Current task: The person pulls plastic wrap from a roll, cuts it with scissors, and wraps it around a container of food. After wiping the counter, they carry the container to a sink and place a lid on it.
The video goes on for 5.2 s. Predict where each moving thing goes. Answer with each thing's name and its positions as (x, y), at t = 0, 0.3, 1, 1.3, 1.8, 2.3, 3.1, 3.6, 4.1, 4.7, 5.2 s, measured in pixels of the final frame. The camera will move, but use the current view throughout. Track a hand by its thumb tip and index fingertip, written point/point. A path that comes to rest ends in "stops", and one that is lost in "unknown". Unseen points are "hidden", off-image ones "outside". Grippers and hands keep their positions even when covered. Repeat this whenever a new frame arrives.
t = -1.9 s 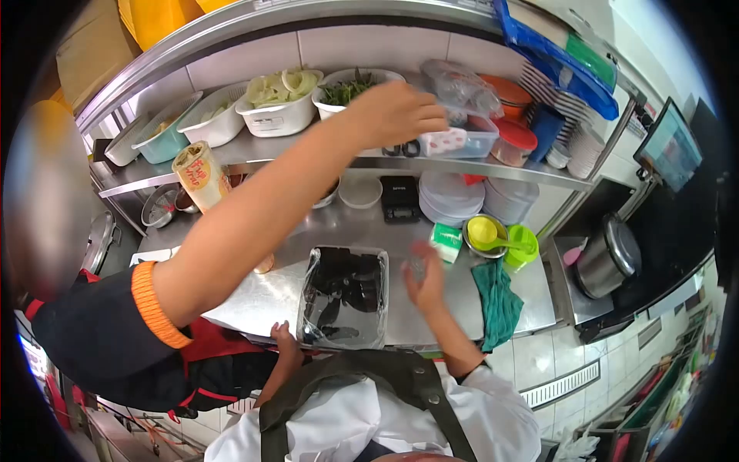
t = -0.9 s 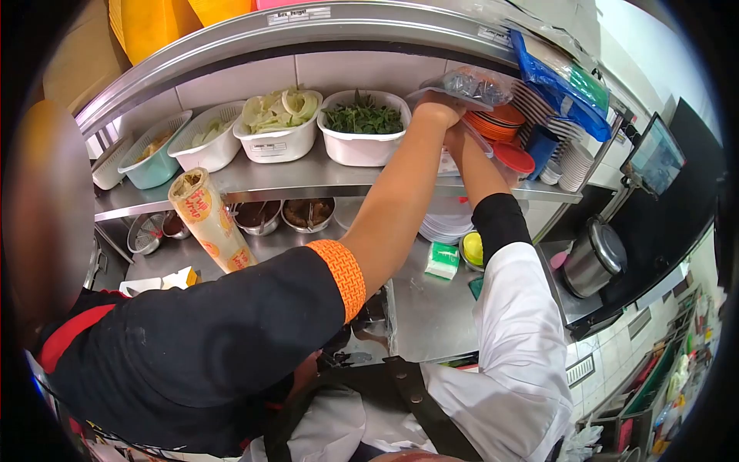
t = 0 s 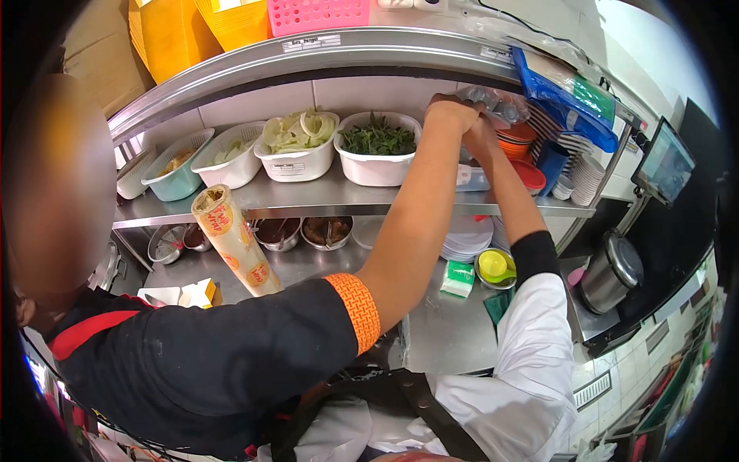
small clear plastic cup: hidden hidden hidden hidden (300, 401) (323, 378) hidden hidden hidden hidden hidden
left hand: (476, 110)/(466, 111) (496, 133)/(478, 149) (282, 370)/(290, 360) (270, 364)/(282, 352) (298, 390)/(312, 388) (285, 376)/(312, 369) (276, 352)/(290, 343) (259, 367)/(273, 351) (272, 353)/(291, 344) (298, 282)/(324, 281) (311, 330)/(324, 333)
right hand: (456, 126)/(454, 115) (480, 184)/(481, 178) (323, 351)/(317, 333) (326, 368)/(313, 354) (336, 373)/(326, 366) (341, 366)/(331, 359) (354, 359)/(345, 348) (351, 360)/(343, 351) (355, 359)/(348, 351) (372, 353)/(367, 337) (383, 343)/(388, 318)

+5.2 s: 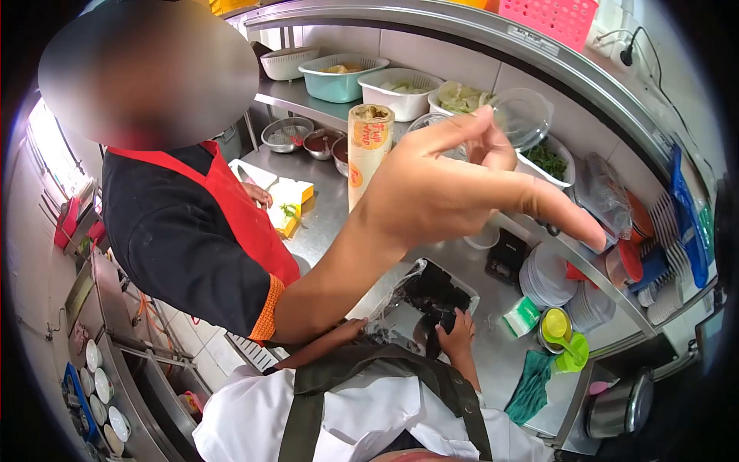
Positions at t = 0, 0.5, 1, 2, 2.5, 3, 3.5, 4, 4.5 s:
plastic-wrapped container of black food: (423, 310) (423, 310) (423, 310) (423, 310) (423, 310) (480, 269) (470, 278) (454, 320) (456, 360)
green cleaning cloth: (530, 387) (530, 387) (531, 383) (484, 298) (517, 382) stops
left hand: (387, 278)/(393, 288) (361, 320)/(363, 327) (368, 321)/(368, 328) (365, 320)/(368, 330) (361, 305)/(362, 304) (401, 271)/(413, 276) (407, 275)/(418, 290) (394, 304)/(406, 317) (396, 328)/(404, 340)
right hand: (438, 329)/(456, 310) (478, 333)/(499, 326) (526, 377)/(542, 378) (477, 298)/(487, 286) (520, 384)/(535, 377) (469, 325)/(462, 316) (460, 325)/(470, 317) (450, 351)/(458, 345) (444, 381)/(436, 378)

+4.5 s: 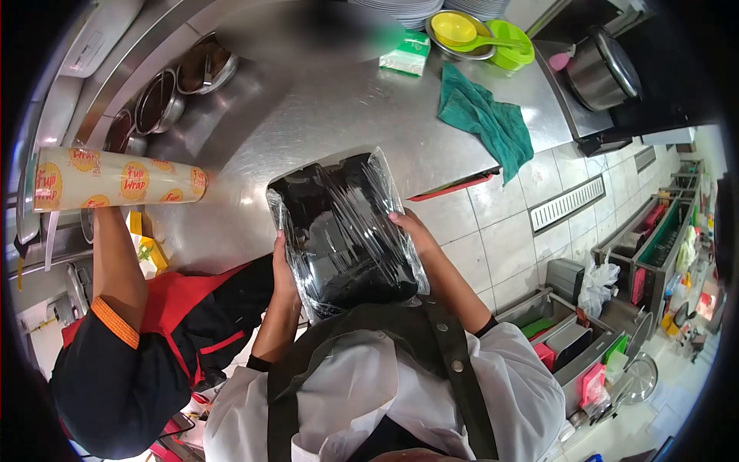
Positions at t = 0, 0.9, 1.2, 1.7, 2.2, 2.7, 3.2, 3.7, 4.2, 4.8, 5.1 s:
plastic-wrapped container of black food: (346, 233) (578, 294) (622, 253) (666, 225) (682, 198) (689, 194) (692, 177) (695, 186) (697, 203) (695, 210) (696, 211)
left hand: (282, 230)/(309, 223) (594, 254)/(591, 264) (635, 220)/(632, 230) (677, 202)/(673, 209) (688, 181)/(687, 188) (695, 180)/(694, 185) (698, 167)/(697, 171) (701, 178)/(699, 181) (705, 200)/(703, 202) (701, 209)/(699, 211) (703, 203)/(703, 204)
right hand: (393, 215)/(387, 209) (598, 338)/(593, 321) (640, 288)/(633, 277) (677, 249)/(673, 244) (693, 216)/(689, 213) (698, 208)/(695, 205) (700, 188)/(697, 187) (702, 196)/(700, 195) (703, 209)/(701, 208) (701, 213)/(699, 214) (702, 212)/(701, 215)

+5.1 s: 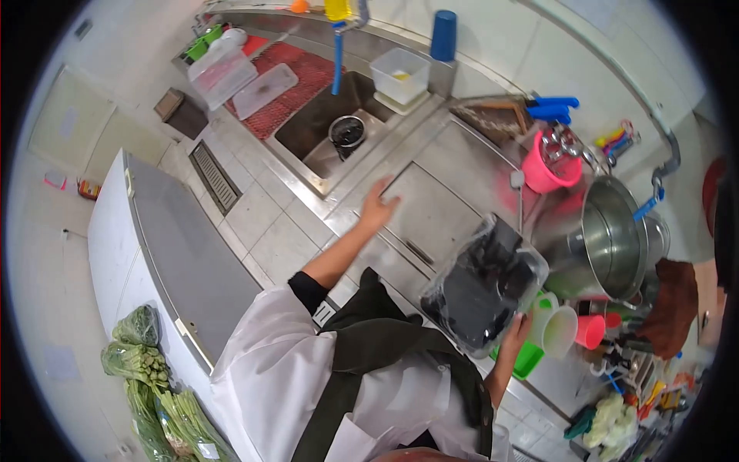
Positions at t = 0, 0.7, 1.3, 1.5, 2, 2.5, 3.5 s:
translucent rectangular lid: (264, 90) (263, 86) (270, 111) (259, 120) (291, 121) (310, 122) (490, 295)
left hand: (398, 197)/(389, 176) (252, 112)/(251, 108) (245, 137)/(235, 141) (242, 140)/(245, 143) (263, 152)/(262, 146) (281, 168)/(279, 159) (432, 321)/(459, 326)
right hand: (520, 314)/(531, 308) (399, 163)/(413, 150) (367, 152)/(377, 142) (373, 175)/(382, 163) (460, 357)/(472, 353) (478, 409)/(487, 408) (501, 345)/(515, 341)

